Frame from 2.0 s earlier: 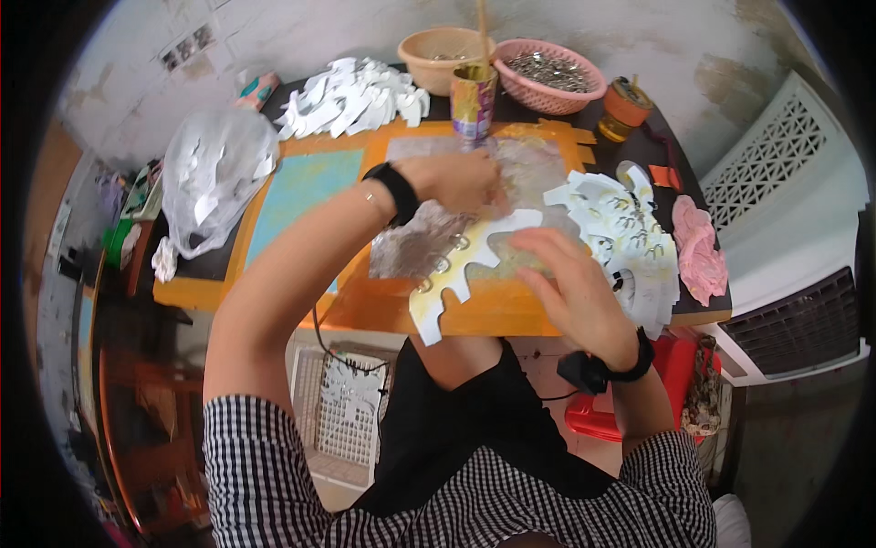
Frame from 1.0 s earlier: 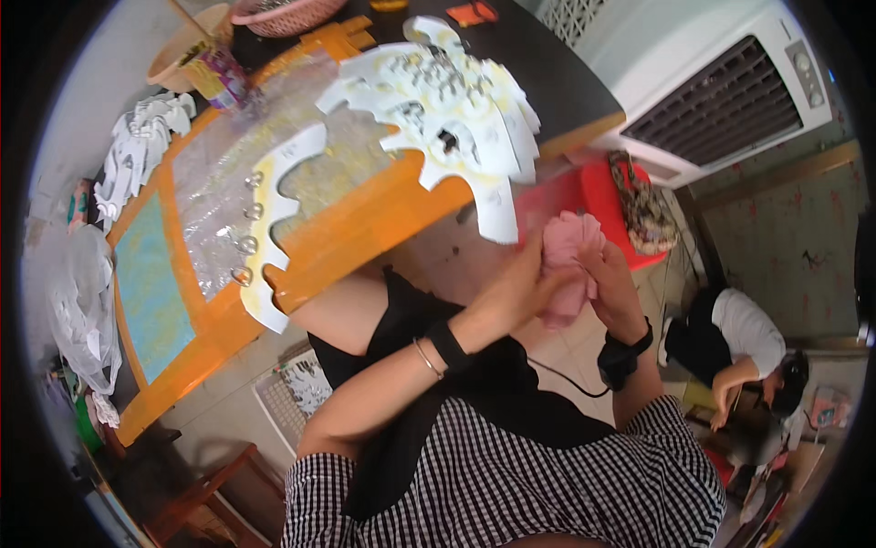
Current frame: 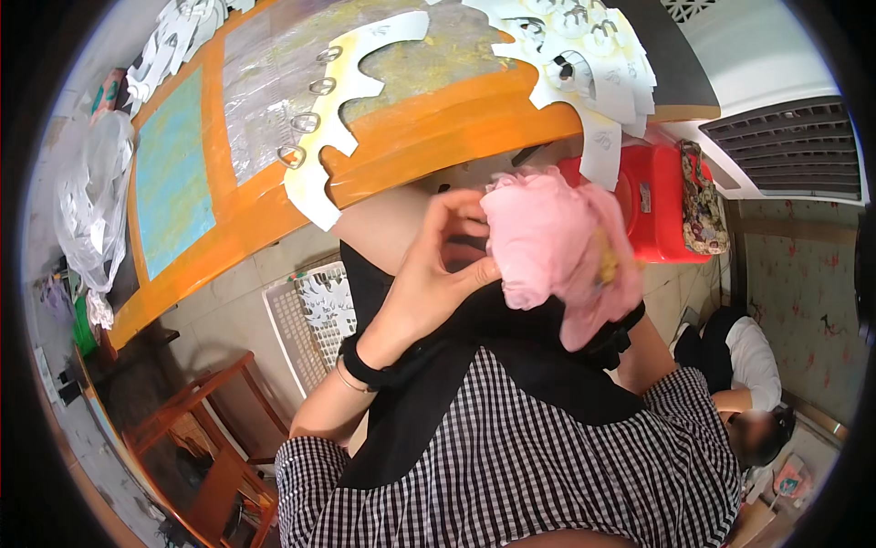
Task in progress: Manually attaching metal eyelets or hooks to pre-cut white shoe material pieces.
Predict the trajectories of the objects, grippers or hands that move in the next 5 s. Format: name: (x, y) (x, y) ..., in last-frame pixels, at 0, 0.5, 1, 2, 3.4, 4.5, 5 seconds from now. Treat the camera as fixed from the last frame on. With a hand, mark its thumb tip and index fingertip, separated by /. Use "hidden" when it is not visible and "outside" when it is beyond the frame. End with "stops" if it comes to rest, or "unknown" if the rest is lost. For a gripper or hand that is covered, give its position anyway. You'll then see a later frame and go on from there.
pink cloth rag: (561, 249) (546, 236) (504, 281) (472, 253) (464, 259) (437, 237) (356, 275)
left hand: (507, 267)/(483, 200) (473, 268)/(381, 191) (462, 302)/(451, 194) (435, 272)/(432, 203) (421, 290)/(439, 202) (449, 297)/(414, 233) (332, 267)/(349, 239)
right hand: (576, 261)/(560, 206) (504, 278)/(499, 218) (487, 293)/(458, 251) (494, 219)/(450, 203) (485, 251)/(457, 192) (467, 201)/(426, 191) (413, 253)/(416, 268)

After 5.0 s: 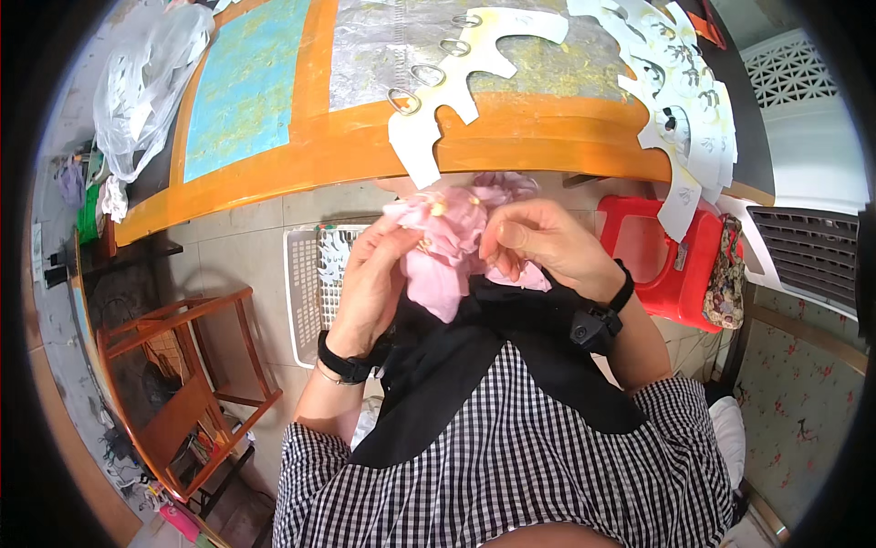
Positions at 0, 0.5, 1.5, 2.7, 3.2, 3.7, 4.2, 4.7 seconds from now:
pink cloth rag: (452, 240) (462, 242) (470, 230) (477, 224) (453, 237) (469, 234) (454, 228) (469, 231)
left hand: (406, 225)/(430, 204) (441, 256)/(456, 232) (457, 275)/(454, 253) (467, 269)/(470, 247) (428, 229)/(431, 220) (447, 244)/(443, 224) (436, 237)/(415, 214) (449, 250)/(448, 230)
right hand: (493, 237)/(486, 252) (474, 235)/(464, 257) (468, 257)/(471, 278) (482, 258)/(485, 284) (547, 177)/(477, 212) (558, 191)/(477, 199) (564, 192)/(483, 198) (527, 225)/(484, 198)

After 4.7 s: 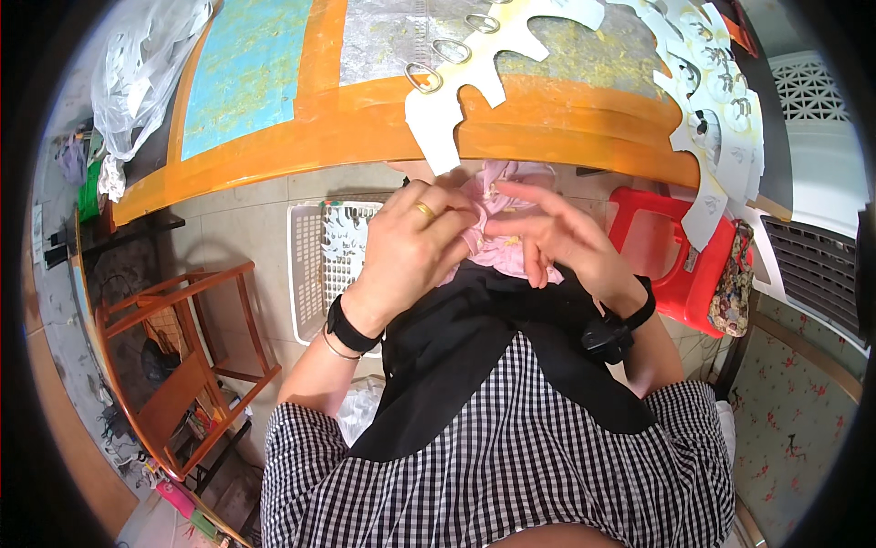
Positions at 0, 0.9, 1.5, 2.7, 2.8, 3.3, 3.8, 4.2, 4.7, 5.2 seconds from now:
pink cloth rag: (495, 226) (506, 234) (795, 283) (766, 112) stops
white scalloped shoe piece with metal rings: (479, 52) (479, 52) (479, 52) (474, 87) (461, 86) (434, 81) (428, 81) (416, 85) (408, 100) (404, 111)
left hand: (465, 239)/(466, 219) (498, 263)/(497, 242) (482, 260)/(486, 231) (372, 145)/(357, 103) (352, 139)/(339, 98) (359, 106)/(329, 81) (355, 88)/(310, 70) (342, 90)/(274, 70) (326, 102)/(266, 85) (316, 122)/(280, 95)
right hand: (552, 221)/(505, 188) (536, 278)/(523, 177) unknown

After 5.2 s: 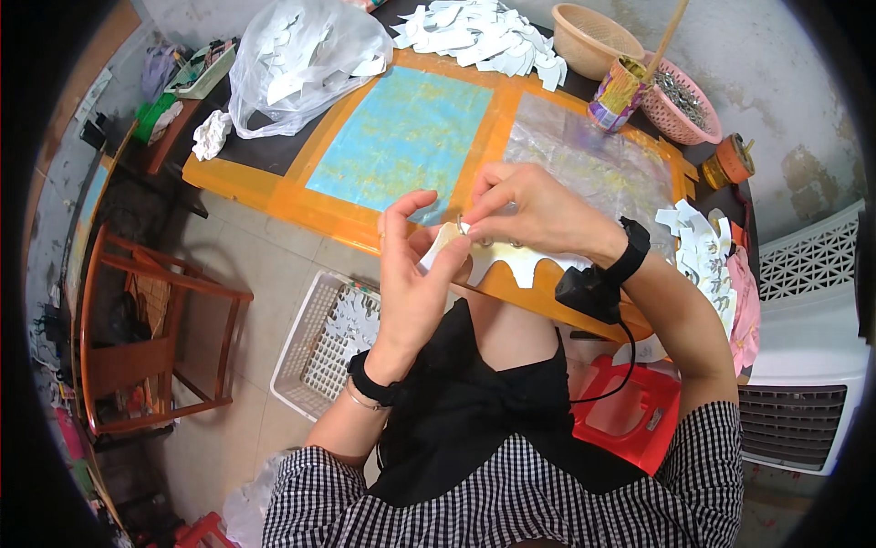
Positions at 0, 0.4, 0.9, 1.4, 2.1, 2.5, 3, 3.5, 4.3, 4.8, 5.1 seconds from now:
white scalloped shoe piece with metal rings: (506, 256) (505, 265) (487, 267) (485, 269) (486, 273) (484, 275) (494, 273) (492, 277) (484, 278) (494, 275) (485, 271)
left hand: (465, 239)/(438, 198) (446, 243)/(451, 180) (454, 254)/(455, 188) (457, 257)/(454, 247) (441, 261)/(449, 251) (443, 260)/(449, 251) (442, 260)/(453, 252) (441, 259)/(453, 251) (448, 260)/(446, 253) stops
right hand: (479, 236)/(474, 225) (468, 239)/(476, 237) (472, 247)/(475, 238) (487, 254)/(485, 245) (475, 250)/(475, 243) (487, 255)/(485, 247) (482, 237)/(468, 228) (477, 247)/(481, 238) (493, 272)/(492, 262) (487, 257)/(464, 240) (480, 264)/(462, 238)

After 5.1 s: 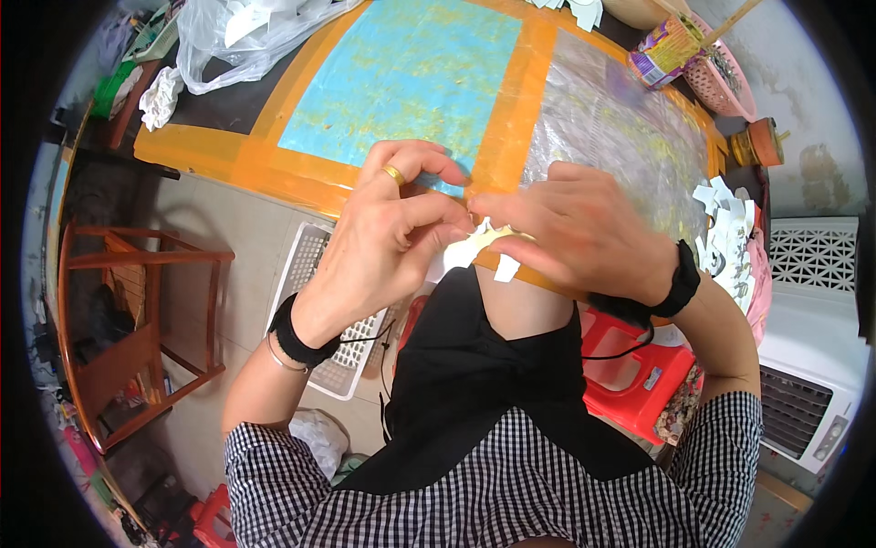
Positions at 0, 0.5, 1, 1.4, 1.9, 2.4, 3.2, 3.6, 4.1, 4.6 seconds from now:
white scalloped shoe piece with metal rings: (506, 241) (498, 252) (540, 221) (534, 222) (533, 226) (527, 230) (531, 231) (529, 233) (534, 238) (529, 228)
left hand: (460, 233)/(460, 227) (445, 233)/(459, 225) (447, 225)/(451, 210) (460, 226)/(437, 220) (449, 236)/(438, 232) (443, 235)/(429, 229) (435, 245)/(443, 238) (457, 279)/(452, 261) (480, 276)/(454, 270) (456, 260)/(469, 261)
right hand: (509, 242)/(491, 214) (504, 248)/(499, 237) (500, 269)/(506, 263) (501, 266)/(500, 256) (515, 275)/(505, 258) (511, 281)/(515, 272) (521, 280)/(496, 253) (523, 276)/(520, 264) (527, 292)/(506, 258) (522, 273)/(519, 256)

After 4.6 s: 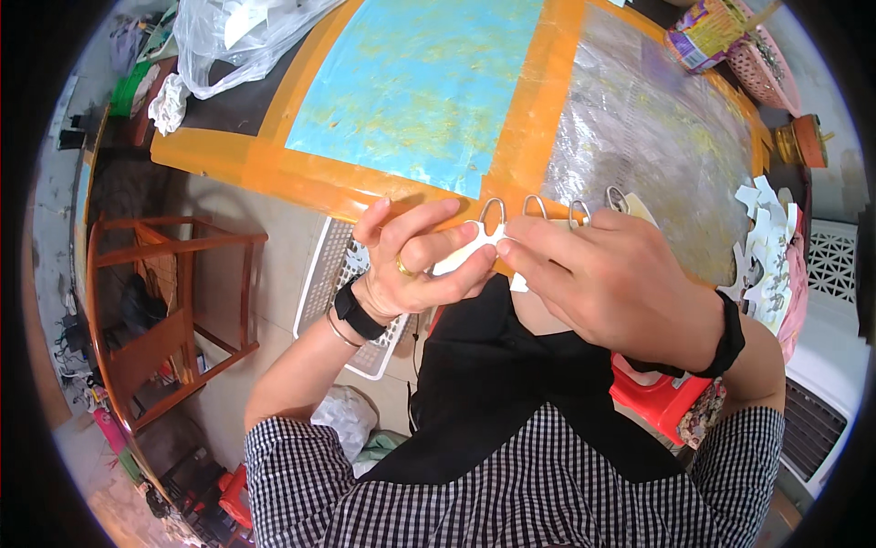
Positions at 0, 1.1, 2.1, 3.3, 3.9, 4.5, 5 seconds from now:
white scalloped shoe piece with metal rings: (554, 227) (559, 207) (560, 242) (578, 230) (556, 225) (592, 247) (587, 244)
left hand: (479, 257)/(490, 261) (462, 247)/(457, 234) (486, 241)/(484, 185) (566, 215)/(498, 125) (557, 213)/(463, 144) (559, 280)/(473, 159) (559, 233)/(585, 181)
right hand: (544, 277)/(541, 260) (694, 343)/(714, 304) (532, 215)/(519, 196) (590, 189)/(571, 178) (576, 199)/(568, 180) (592, 227)/(589, 207) (583, 227)/(591, 217)

